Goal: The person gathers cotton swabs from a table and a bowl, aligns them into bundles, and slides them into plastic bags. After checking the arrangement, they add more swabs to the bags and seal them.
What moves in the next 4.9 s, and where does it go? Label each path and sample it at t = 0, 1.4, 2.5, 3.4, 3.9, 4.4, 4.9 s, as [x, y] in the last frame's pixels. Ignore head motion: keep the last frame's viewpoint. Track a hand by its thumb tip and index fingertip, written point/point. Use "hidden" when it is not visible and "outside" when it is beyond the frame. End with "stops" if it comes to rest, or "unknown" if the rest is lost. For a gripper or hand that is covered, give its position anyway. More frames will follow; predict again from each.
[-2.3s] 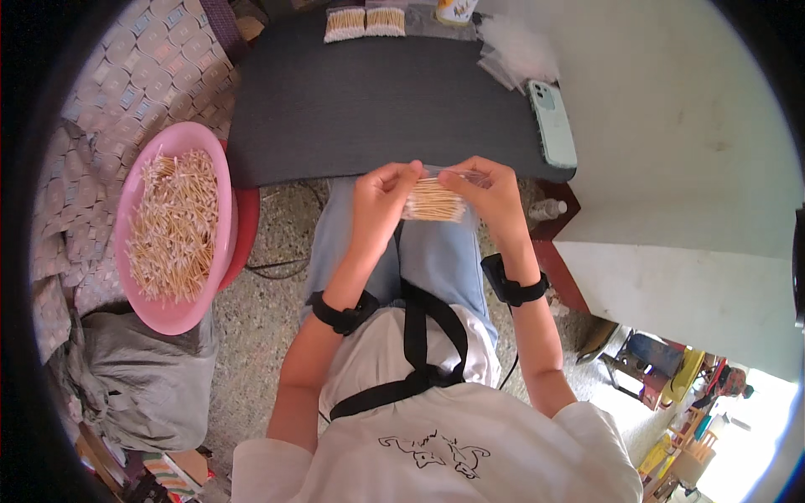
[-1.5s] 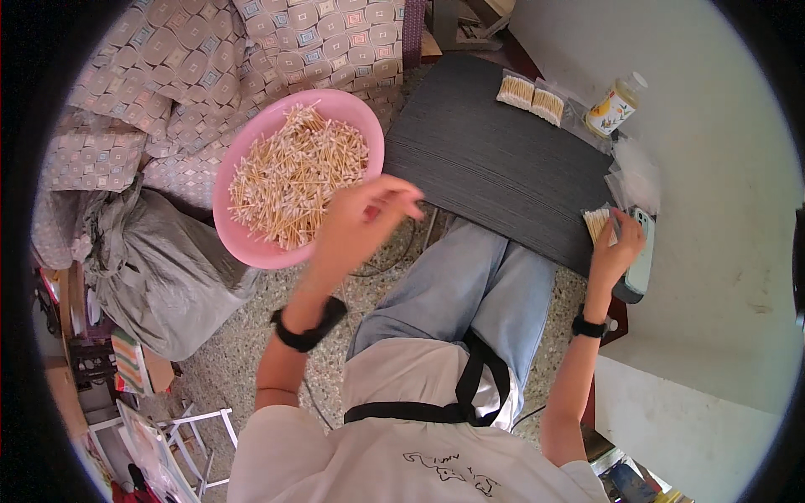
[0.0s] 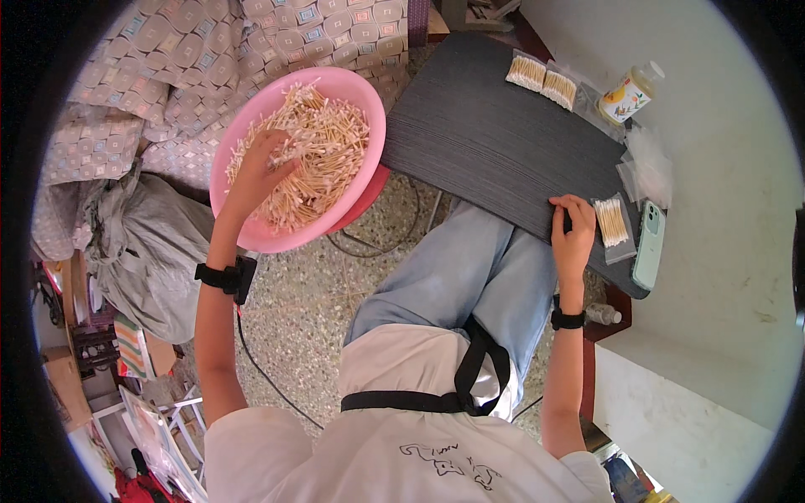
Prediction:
handful of loose cotton swabs: hidden [251, 126] [529, 135] [516, 125] [509, 118] stops
row of cotton swabs: hidden hidden hidden hidden hidden [533, 172] [527, 200]
left hand: [293, 160]/[290, 137] [248, 128]/[249, 115] [520, 118]/[515, 102] [505, 144]/[514, 122] [516, 159]/[530, 134] [507, 133]/[513, 112] [515, 213]/[533, 185]
right hand: [560, 208]/[557, 203] [560, 209]/[558, 203] [552, 207]/[550, 202] [537, 163]/[536, 145] [541, 165]/[546, 154] [544, 188]/[548, 173] [531, 214]/[536, 186]

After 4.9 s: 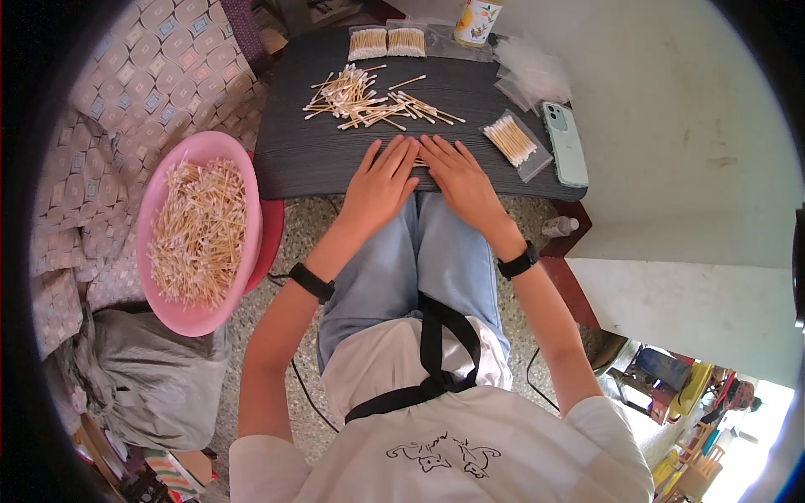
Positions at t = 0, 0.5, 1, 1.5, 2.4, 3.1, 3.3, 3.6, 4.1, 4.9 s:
row of cotton swabs: [419, 160] [427, 145] [418, 151] [419, 152] [419, 148] [418, 156] [416, 168] [418, 158] [422, 164] [427, 163]
left hand: [413, 178]/[417, 143] [416, 158]/[411, 124] [417, 170]/[412, 134] [415, 164]/[414, 133] [412, 166]/[411, 131] [415, 183]/[408, 143] [412, 195]/[407, 152] [411, 170]/[405, 136] [409, 174]/[411, 143] [413, 173]/[415, 143]
right hand: [430, 171]/[421, 143] [436, 148]/[426, 138] [426, 166]/[420, 135] [425, 174]/[421, 144] [415, 172]/[426, 136] [414, 180]/[430, 143] [415, 198]/[427, 160] [429, 166]/[432, 138] [437, 135]/[436, 131] [438, 145]/[438, 139]

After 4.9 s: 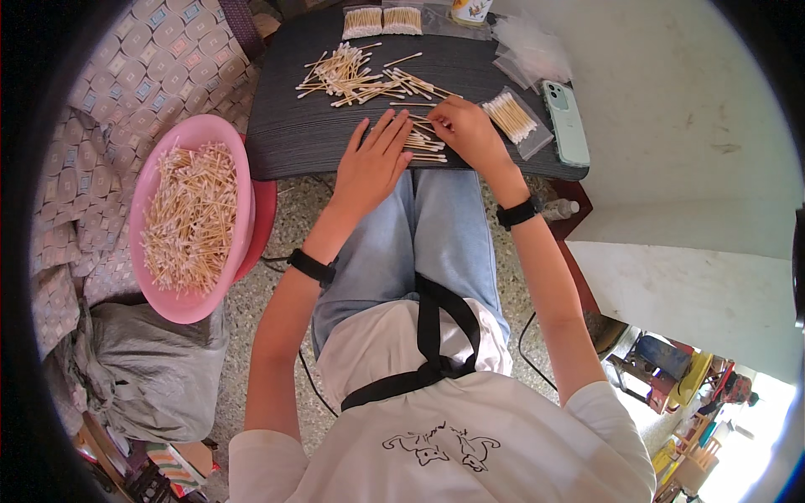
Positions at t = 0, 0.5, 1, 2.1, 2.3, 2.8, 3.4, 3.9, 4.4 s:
row of cotton swabs: [421, 142] [422, 146] [419, 147] [404, 143] [406, 142] [409, 128] [413, 123] [410, 122] [404, 122]
left hand: [407, 152]/[409, 121] [409, 153]/[411, 122] [412, 154]/[407, 121] [384, 142]/[379, 119] [391, 147]/[384, 122] [410, 140]/[393, 103] [400, 139]/[388, 102] [390, 115]/[386, 93] [387, 112]/[389, 100]
right hand: [433, 123]/[433, 117] [444, 122]/[447, 118] [438, 121]/[439, 119] [425, 135]/[420, 126] [421, 127]/[413, 117] [415, 131]/[432, 95] [413, 133]/[427, 95] [420, 109]/[419, 88] [399, 96]/[404, 84]

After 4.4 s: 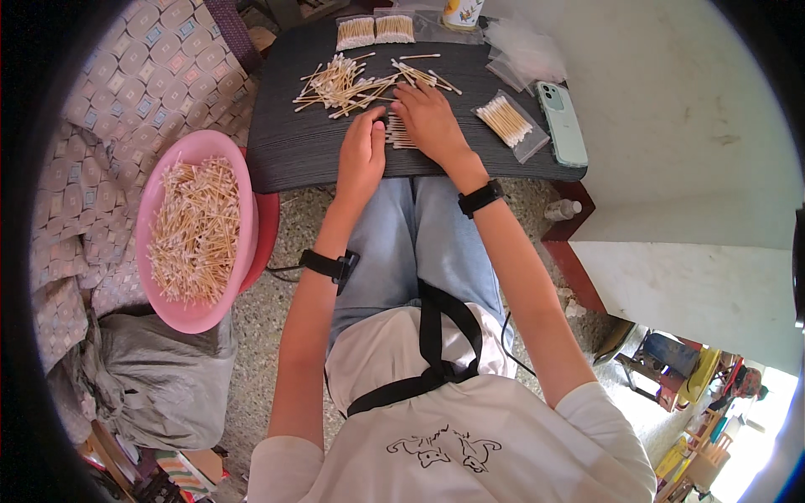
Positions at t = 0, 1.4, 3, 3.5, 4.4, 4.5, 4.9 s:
left hand: [381, 123]/[383, 111] [378, 127]/[376, 106] [385, 97]/[389, 82] [364, 113]/[375, 92] [378, 139]/[387, 118] [377, 143]/[390, 123] [376, 145]/[388, 126]
right hand: [393, 106]/[397, 94] [396, 110]/[394, 79] [414, 152]/[427, 91] [431, 112]/[442, 85] [439, 129]/[432, 120] stops

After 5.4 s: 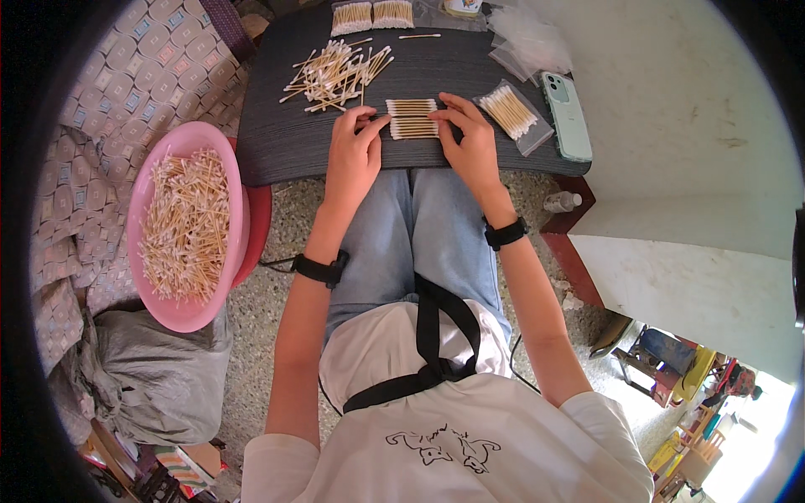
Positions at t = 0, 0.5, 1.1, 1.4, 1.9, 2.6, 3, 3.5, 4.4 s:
small bundle of cotton swabs: hidden [415, 131] [414, 133] [414, 133] [413, 134] [413, 134] [414, 134] [412, 132] [425, 163]
right hand: [442, 122]/[435, 113] [442, 122]/[435, 116] [442, 124]/[435, 118] [442, 124]/[437, 120] [442, 123]/[435, 119] [424, 144]/[427, 126] [427, 143]/[422, 129] [430, 140]/[426, 129] [445, 166]/[434, 153]

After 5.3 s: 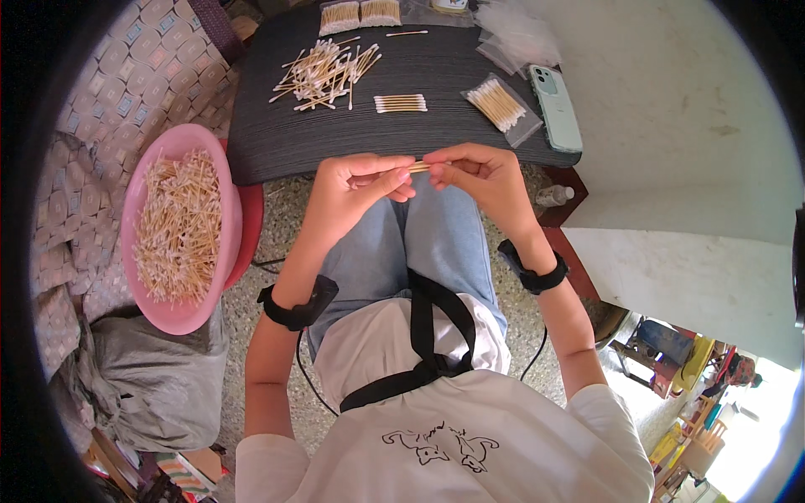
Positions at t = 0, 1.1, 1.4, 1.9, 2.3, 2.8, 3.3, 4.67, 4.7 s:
clear plastic bag of cotton swabs: [501, 108] [491, 111] [472, 121] [470, 115] [471, 113] [465, 111] stops
small bundle of cotton swabs: [419, 166] [504, 105] [497, 112] [521, 158] [512, 153] [504, 142] [500, 137] hidden hidden
left hand: [403, 173]/[410, 159] [431, 188]/[440, 184] [480, 178]/[475, 155] [495, 151]/[491, 142] [495, 145]/[490, 141] [497, 140]/[490, 133] [497, 138]/[492, 131] [490, 150]/[499, 136] [491, 150]/[499, 136]
right hand: [437, 172]/[425, 155] [519, 115]/[520, 115] [507, 127]/[509, 124] [529, 174]/[529, 172] [520, 168]/[518, 165] [514, 156]/[509, 156] [507, 147]/[497, 152] [507, 131]/[505, 130] [507, 131]/[505, 129]

